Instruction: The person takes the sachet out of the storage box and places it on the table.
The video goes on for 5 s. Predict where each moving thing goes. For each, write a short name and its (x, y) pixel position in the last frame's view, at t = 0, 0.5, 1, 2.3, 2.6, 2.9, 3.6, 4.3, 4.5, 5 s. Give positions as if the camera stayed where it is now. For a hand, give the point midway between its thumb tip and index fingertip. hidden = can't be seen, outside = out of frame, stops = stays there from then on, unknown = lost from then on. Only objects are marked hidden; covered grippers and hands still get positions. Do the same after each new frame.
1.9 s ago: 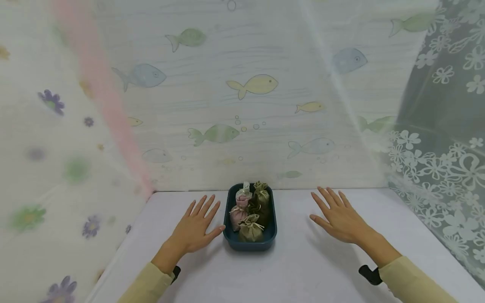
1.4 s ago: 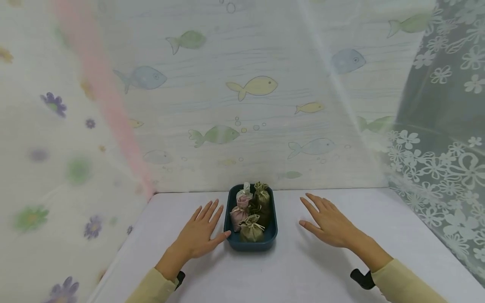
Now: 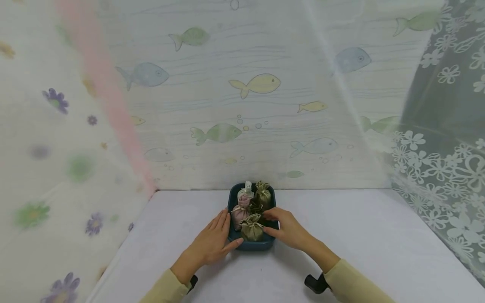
plain khaki sachet: (252, 228) (251, 229) (251, 231) (283, 208) (299, 201) (308, 198) (325, 197) (329, 202) stops
right hand: (260, 222) (251, 226) (252, 228) (284, 203) (299, 195) (309, 192) (326, 192) (331, 197) (331, 198) (336, 198)

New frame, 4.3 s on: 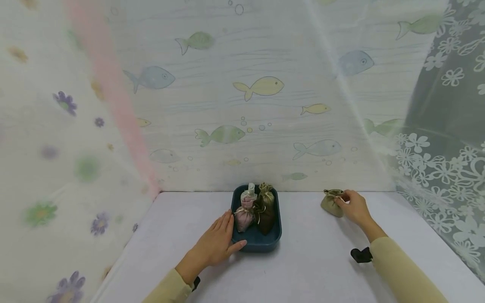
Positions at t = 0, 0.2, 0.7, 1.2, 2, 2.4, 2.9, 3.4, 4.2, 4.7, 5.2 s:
right hand: (335, 199) (335, 200) (339, 200) (334, 202) (299, 214) (282, 214) (268, 212) (263, 210) (260, 209) (261, 212) (262, 207)

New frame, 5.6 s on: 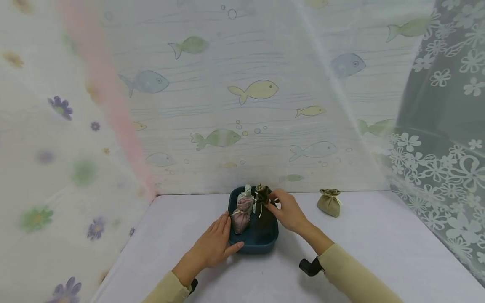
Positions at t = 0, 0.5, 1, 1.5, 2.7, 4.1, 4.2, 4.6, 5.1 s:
dark brown sachet: (264, 210) (280, 203) (295, 199) stops
right hand: (264, 203) (281, 195) (297, 192) (301, 194) (300, 199) (254, 213) (251, 214) (245, 214) (241, 212)

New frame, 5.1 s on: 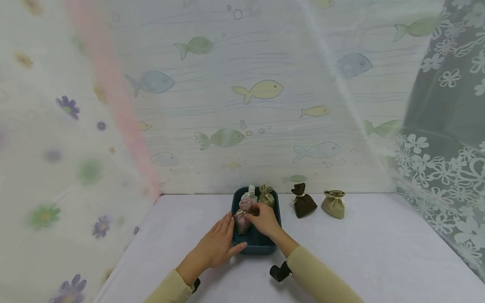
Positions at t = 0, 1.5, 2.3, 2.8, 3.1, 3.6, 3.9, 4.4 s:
pink sachet: (243, 217) (262, 210) (299, 210) (318, 216) (324, 219) (326, 219) (327, 221) (328, 217)
right hand: (245, 212) (263, 203) (300, 204) (320, 209) (324, 212) (329, 212) (331, 212) (335, 217)

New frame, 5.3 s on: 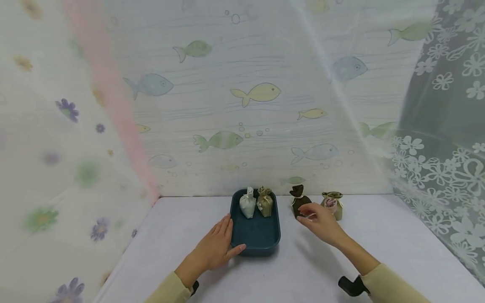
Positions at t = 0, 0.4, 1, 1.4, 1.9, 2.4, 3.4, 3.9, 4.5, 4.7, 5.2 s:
olive sachet with flower decoration: (264, 203) (264, 203) (264, 203) (264, 203) (264, 203) (264, 200) (287, 209) (297, 220) (301, 225) stops
right hand: (296, 214) (281, 206) (267, 199) (265, 199) (265, 201) (266, 197) (289, 206) (299, 218) (304, 220) (305, 221) (309, 224)

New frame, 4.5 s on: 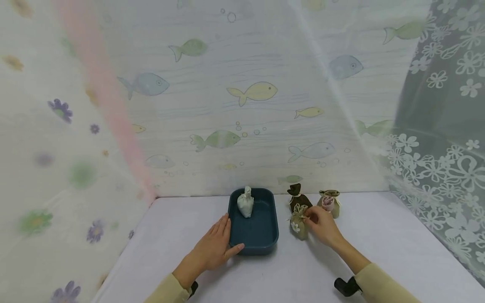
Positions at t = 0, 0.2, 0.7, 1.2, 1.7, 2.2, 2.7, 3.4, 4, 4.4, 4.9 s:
white sachet: (246, 203) (246, 203) (246, 203) (246, 203) (246, 203) (246, 203) (246, 203) (244, 204) (243, 204) (245, 200) (274, 205)
right hand: (302, 218) (303, 219) (307, 222) (291, 222) (264, 205) (253, 190) (249, 194) (245, 200) (243, 202) (245, 198) (275, 203)

